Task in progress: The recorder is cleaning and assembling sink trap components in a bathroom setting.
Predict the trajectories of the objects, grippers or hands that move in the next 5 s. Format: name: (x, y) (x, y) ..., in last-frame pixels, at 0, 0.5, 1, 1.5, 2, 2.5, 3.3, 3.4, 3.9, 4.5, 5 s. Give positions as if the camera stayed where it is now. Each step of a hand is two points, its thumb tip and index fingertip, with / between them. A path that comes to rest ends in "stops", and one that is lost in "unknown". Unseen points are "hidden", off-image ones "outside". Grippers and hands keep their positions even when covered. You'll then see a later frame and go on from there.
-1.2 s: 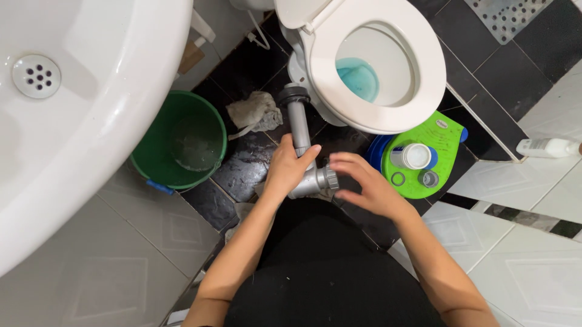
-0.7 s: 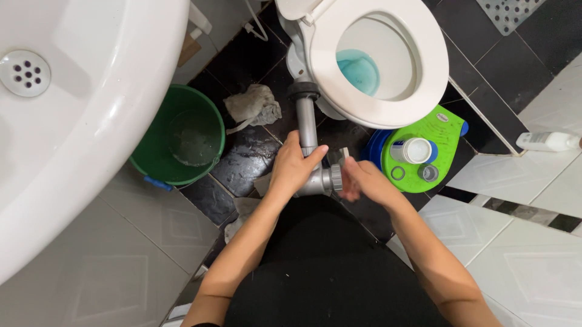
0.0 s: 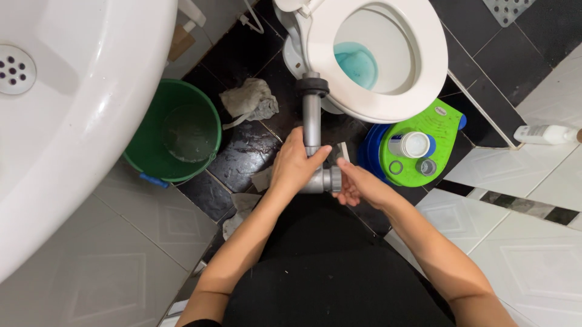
grey sink trap pipe assembly: (313, 142) (311, 143) (311, 141) (314, 142) (311, 143) (321, 161) (308, 151) (306, 152) (308, 143) (312, 140) (304, 144)
left hand: (329, 148)/(307, 133) (327, 146)/(308, 134) (327, 144)/(309, 134) (330, 148)/(311, 131) (324, 145)/(310, 137) (330, 154)/(325, 157) (318, 151)/(307, 148) (316, 152)/(306, 149) (316, 146)/(306, 139) (317, 147)/(306, 129) (304, 149)/(308, 142)
right hand: (344, 166)/(341, 193) (335, 189)/(333, 167) (340, 198)/(338, 158) (336, 187)/(345, 177) (339, 203)/(336, 165) (329, 202)/(333, 173) (319, 195)/(329, 172) (318, 193)/(328, 171) (326, 192)/(334, 156) (326, 181)/(330, 146) (338, 162)/(326, 151)

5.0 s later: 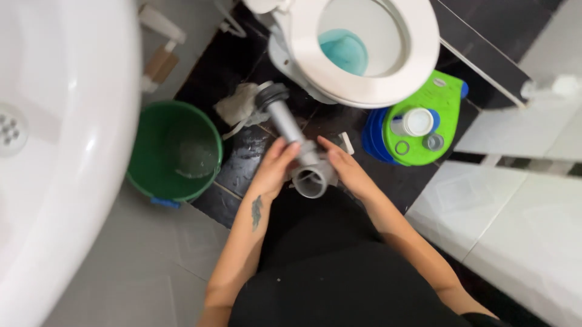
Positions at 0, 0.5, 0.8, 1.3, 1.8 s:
grey sink trap pipe assembly: (295, 139) (292, 160) (301, 153) (311, 143) (288, 147)
left hand: (295, 144)/(299, 136) (294, 162)/(296, 161) (306, 150)/(306, 150) (298, 150)/(298, 134) (287, 148)/(276, 142)
right hand: (331, 151)/(320, 141) (318, 203)/(328, 161) (315, 195)/(329, 154) (350, 160)/(330, 149) (334, 172)/(337, 146)

